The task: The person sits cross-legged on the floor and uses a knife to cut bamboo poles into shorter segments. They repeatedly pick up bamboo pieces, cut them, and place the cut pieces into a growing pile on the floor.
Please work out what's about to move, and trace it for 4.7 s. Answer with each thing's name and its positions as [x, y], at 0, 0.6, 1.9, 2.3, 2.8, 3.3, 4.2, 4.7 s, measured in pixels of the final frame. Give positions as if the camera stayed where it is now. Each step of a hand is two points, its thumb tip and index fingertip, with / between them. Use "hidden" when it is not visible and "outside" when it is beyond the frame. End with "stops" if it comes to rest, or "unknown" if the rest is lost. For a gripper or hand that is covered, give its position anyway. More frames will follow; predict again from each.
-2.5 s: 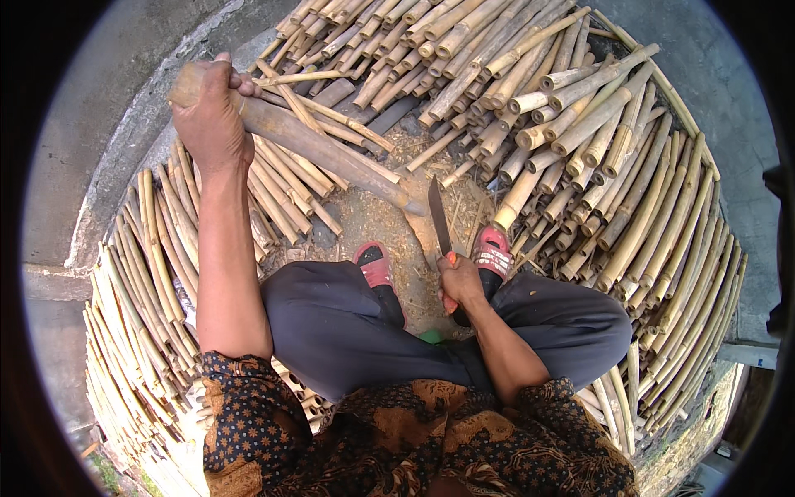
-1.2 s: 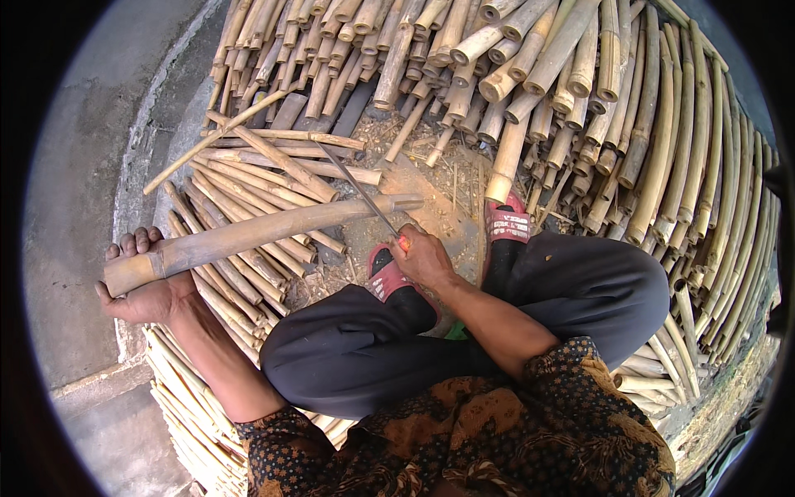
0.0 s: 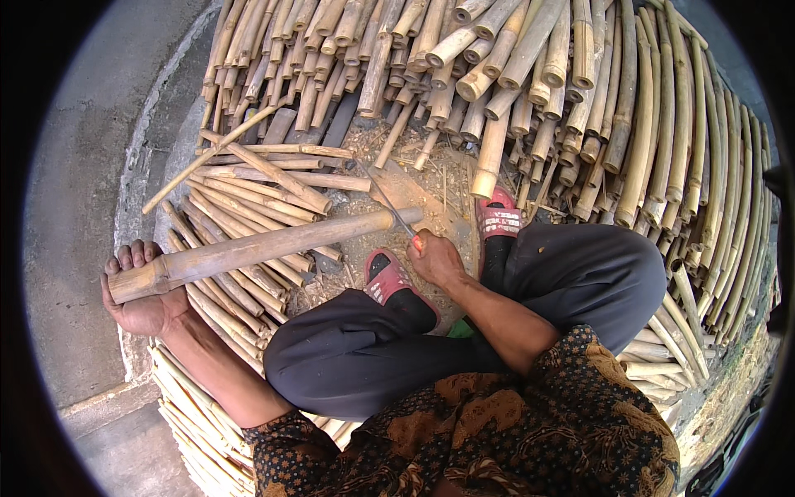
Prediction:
machete knife with orange handle: [396, 214] [408, 209] [301, 163] [232, 204] [297, 265] [319, 234] [309, 252] [344, 210]
thick gray-brown bamboo pole: [267, 246] [259, 247] [196, 250] [185, 301] [254, 370] [244, 357] [243, 325] [255, 243]
left hand: [103, 280]/[117, 269] [95, 289]/[111, 280] [94, 260]/[108, 222] [143, 301]/[137, 280] [230, 389]/[205, 364] [183, 378]/[165, 356] [147, 350]/[132, 318] [127, 283]/[115, 267]
right hand: [408, 244]/[416, 241] [410, 242]/[419, 241] [347, 253]/[361, 244] [320, 330]/[347, 315] [366, 367]/[389, 346] [375, 333]/[393, 336] [354, 332]/[374, 315] [383, 263]/[396, 254]

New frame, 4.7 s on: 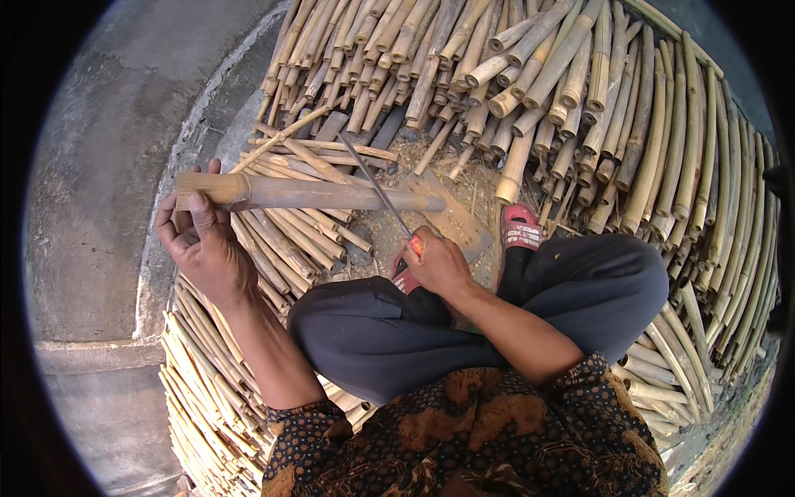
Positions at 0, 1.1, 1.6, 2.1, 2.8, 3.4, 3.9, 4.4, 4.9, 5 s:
machete knife with orange handle: [384, 199] [446, 223] [445, 223] [445, 226] [441, 225] [438, 236] [435, 247] [434, 216] [440, 210] [445, 207]
thick gray-brown bamboo pole: [311, 195] [245, 359] hidden hidden hidden hidden hidden hidden hidden hidden
slender pale bamboo pole: hidden [621, 97] [621, 97] [621, 97] [621, 97] [621, 97] [627, 90] [596, 77] [422, 200] [423, 212]
left hand: [193, 197]/[180, 187] [239, 339]/[247, 345] [310, 366]/[311, 372] [309, 369]/[308, 376] [251, 258]/[252, 249] [605, 176]/[611, 162] [601, 149]/[609, 141] [547, 89]/[535, 87] [243, 207]/[258, 221] [263, 229]/[277, 242]
right hand: [411, 249]/[424, 245] [461, 262]/[469, 264] [455, 263]/[464, 263] [455, 264]/[464, 262] [447, 263]/[454, 264] [436, 253]/[438, 259] [427, 256]/[435, 259] [434, 251]/[438, 255] [443, 236]/[447, 241] [447, 234]/[450, 238]

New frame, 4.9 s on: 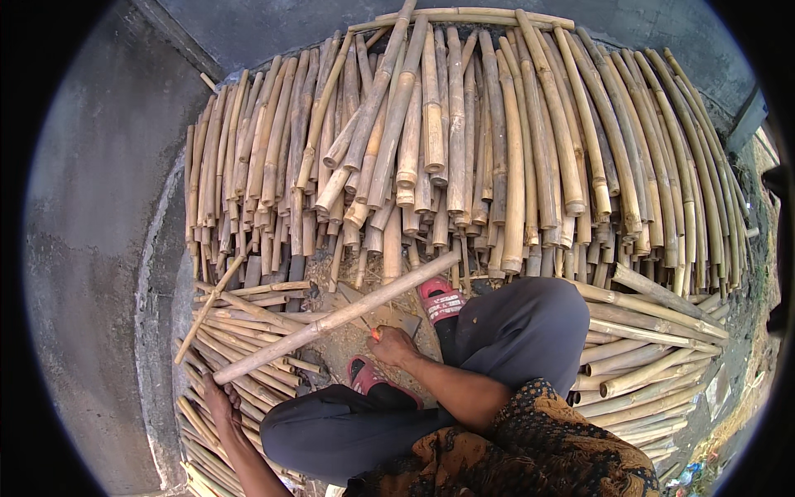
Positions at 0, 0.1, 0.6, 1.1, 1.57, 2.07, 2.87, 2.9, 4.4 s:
machete knife with orange handle: [360, 317] [362, 313] [314, 298] [304, 297] [271, 299] [293, 321] [306, 329] [304, 329] [329, 333]
slender pale bamboo pole: [338, 317] [349, 323] [348, 286] [210, 329] [211, 357] [211, 356] [221, 352] [220, 352] [222, 361]
left hand: [203, 369]/[219, 377] [228, 380]/[243, 387] [349, 315]/[324, 274] [145, 312]/[151, 307] [135, 358]/[151, 351] [140, 350]/[155, 351] [145, 341]/[159, 345] [145, 341]/[160, 345] [145, 346]/[161, 353]
right hand: [371, 339]/[379, 339] [372, 337]/[380, 336] [351, 345]/[358, 340] [333, 341]/[345, 339] [315, 354]/[320, 348] [328, 362]/[343, 370] [333, 360]/[349, 363] [334, 361]/[350, 366] [346, 357]/[361, 363]

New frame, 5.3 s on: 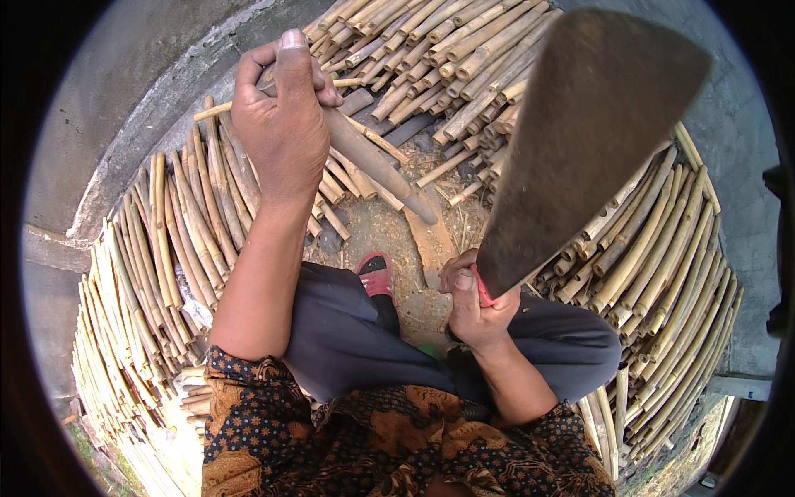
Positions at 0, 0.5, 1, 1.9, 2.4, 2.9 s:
machete knife with orange handle: [565, 162] [575, 148] [600, 153] [438, 228] [438, 224] [434, 254]
slender pale bamboo pole: [360, 149] [360, 161] [368, 161] [367, 163] [370, 164] [355, 155]
left hand: [300, 42]/[308, 57] [294, 47]/[305, 60] [319, 41]/[325, 56] [305, 37]/[312, 49] [319, 38]/[322, 57] [268, 44]/[273, 67]
right hand: [443, 265]/[447, 263] [466, 270]/[457, 279] [494, 279]/[481, 281] [437, 279]/[435, 298] [431, 279]/[437, 292] [430, 285]/[438, 289]

